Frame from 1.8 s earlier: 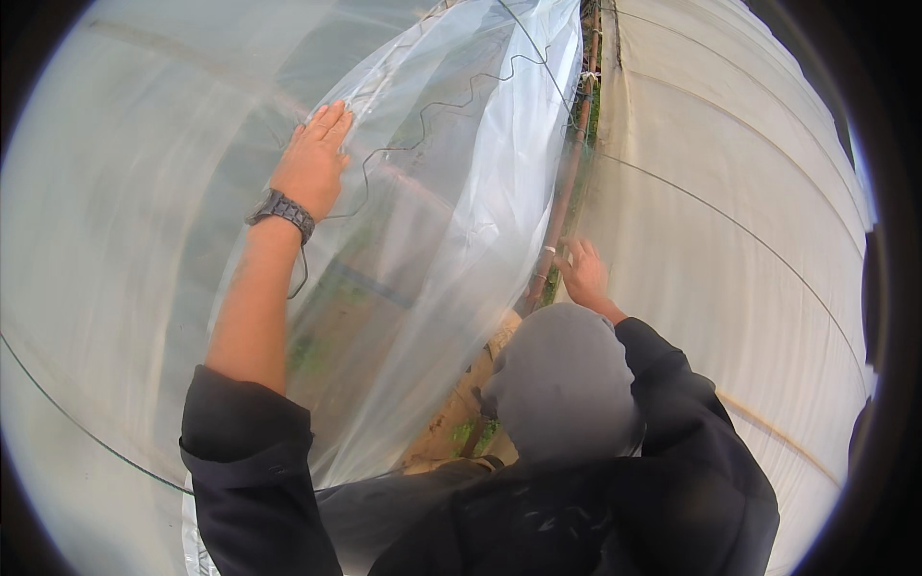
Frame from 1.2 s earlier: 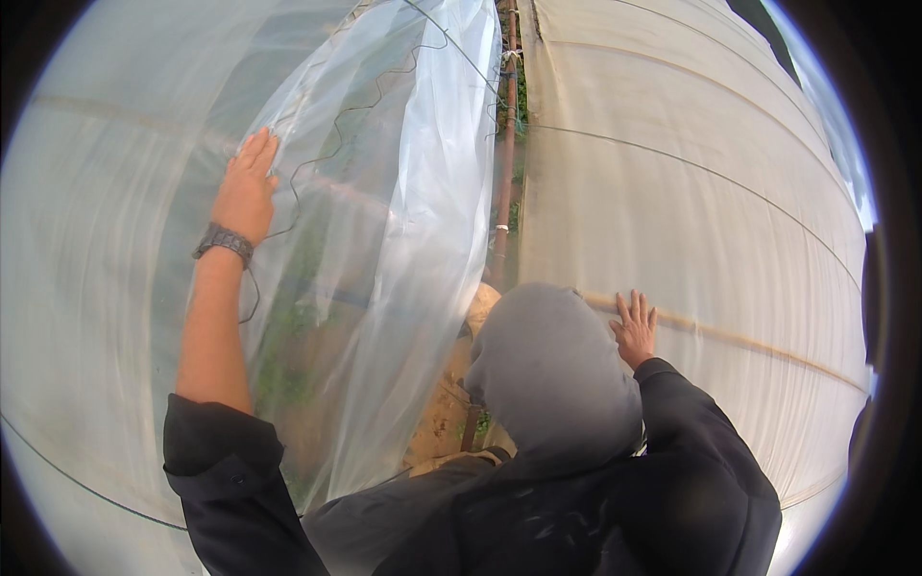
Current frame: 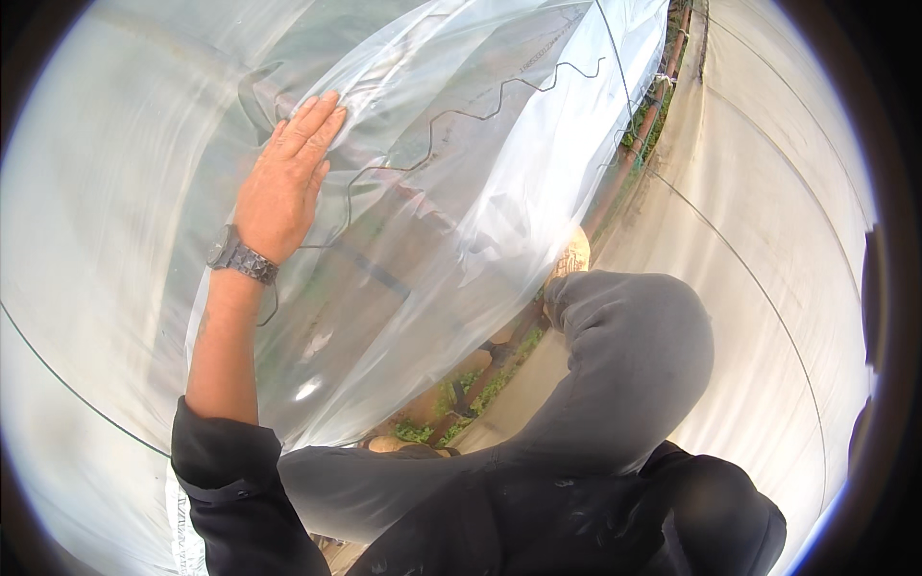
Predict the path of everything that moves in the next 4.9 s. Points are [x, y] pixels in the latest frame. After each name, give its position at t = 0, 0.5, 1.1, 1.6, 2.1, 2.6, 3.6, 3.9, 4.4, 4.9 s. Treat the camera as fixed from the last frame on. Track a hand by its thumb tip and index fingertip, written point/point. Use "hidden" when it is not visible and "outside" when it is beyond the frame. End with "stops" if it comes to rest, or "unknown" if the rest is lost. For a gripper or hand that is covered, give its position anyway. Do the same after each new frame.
translucent plastic sheet: [439, 216] [451, 143] [440, 129] [435, 114] [403, 166] [410, 210] [312, 302] [301, 309] [320, 269] [368, 245]
left hand: [317, 161]/[347, 111] [310, 180]/[336, 123] [311, 191]/[332, 131] [307, 200]/[326, 132] [337, 162]/[313, 109] [394, 100]/[361, 59] [415, 49]/[377, 22] [388, 77]/[363, 55] [375, 88]/[363, 81] [185, 297]/[175, 253]
right hand: [637, 381]/[641, 370] [554, 42]/[544, 33] [436, 18]/[433, 9] [411, 7]/outside [393, 6]/outside outside [390, 9]/[402, 9] [390, 12]/[400, 13] [389, 17]/[396, 15] [386, 23]/[397, 21]

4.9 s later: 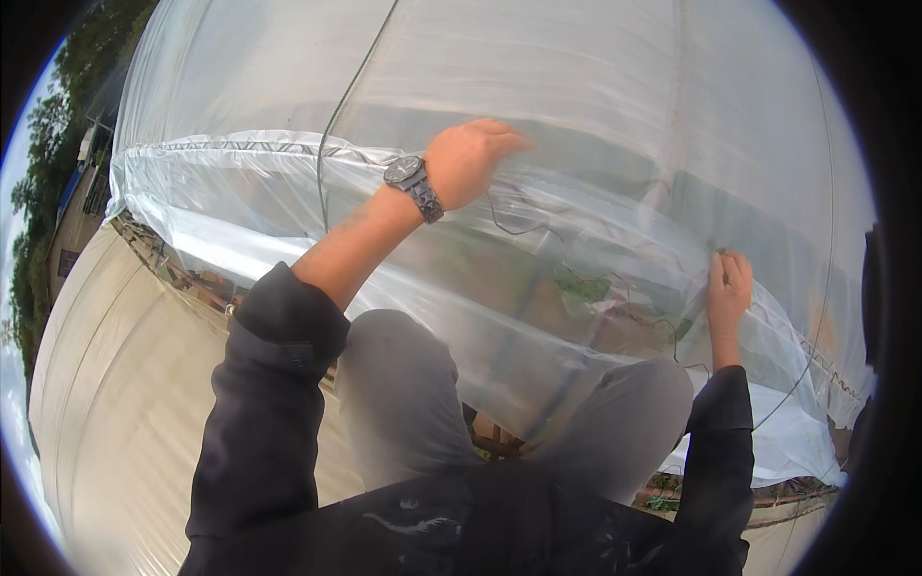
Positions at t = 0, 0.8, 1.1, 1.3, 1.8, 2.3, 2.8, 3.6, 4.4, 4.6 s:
zigzag spring wire: [573, 274] [573, 274] [573, 274] [573, 274] [573, 274] [573, 274] [573, 274] [573, 274] [634, 219] [640, 212]
translucent plastic sheet: [547, 295] [576, 304] [568, 311] [575, 309] [570, 304] [547, 294] [556, 297] [555, 299] [512, 300] [511, 298]
left hand: [506, 157]/[540, 146] [665, 276]/[685, 251] [666, 274]/[686, 247] [656, 257]/[689, 221] [650, 240]/[691, 211] [462, 202]/[473, 193] [631, 244]/[665, 225] [629, 201]/[658, 225] [663, 237]/[680, 233] [681, 238]/[687, 230]
right hand: [716, 257]/[718, 264] [714, 256]/[718, 263] [694, 271]/[697, 258] [679, 263]/[690, 231] [675, 234]/[695, 192] [663, 236]/[663, 214] [673, 234]/[691, 193] [672, 251]/[674, 225] [461, 184]/[476, 183] [466, 176]/[474, 174]

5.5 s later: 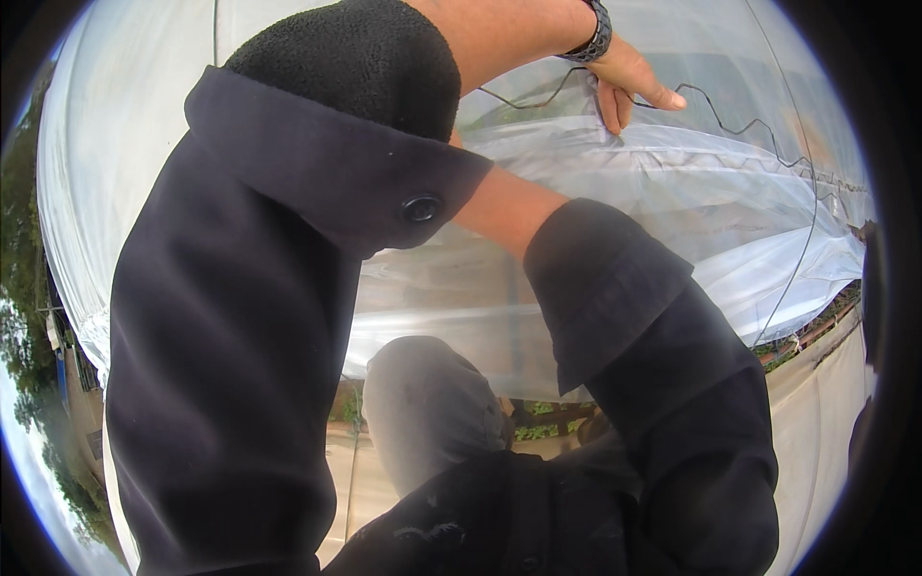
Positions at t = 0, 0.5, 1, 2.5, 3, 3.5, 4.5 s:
zigzag spring wire: [573, 72] [603, 132] [561, 251] [638, 110] [593, 203] [598, 193] [652, 109]
translucent plastic sheet: [504, 266] [515, 270] [538, 260] [525, 255] [526, 257] [530, 255] [537, 247]
left hand: [681, 119]/[619, 118] [675, 118]/[617, 122] [666, 116]/[619, 128] [677, 104]/[619, 132] [666, 107]/[622, 133] [660, 105]/[619, 130] [668, 99]/[628, 101]
right hand: [357, 150]/[366, 150] [435, 183]/[422, 169] [461, 243]/[429, 194] [479, 167]/[487, 149] [552, 197]/[565, 197] [544, 195]/[563, 203] [590, 159]/[608, 140]

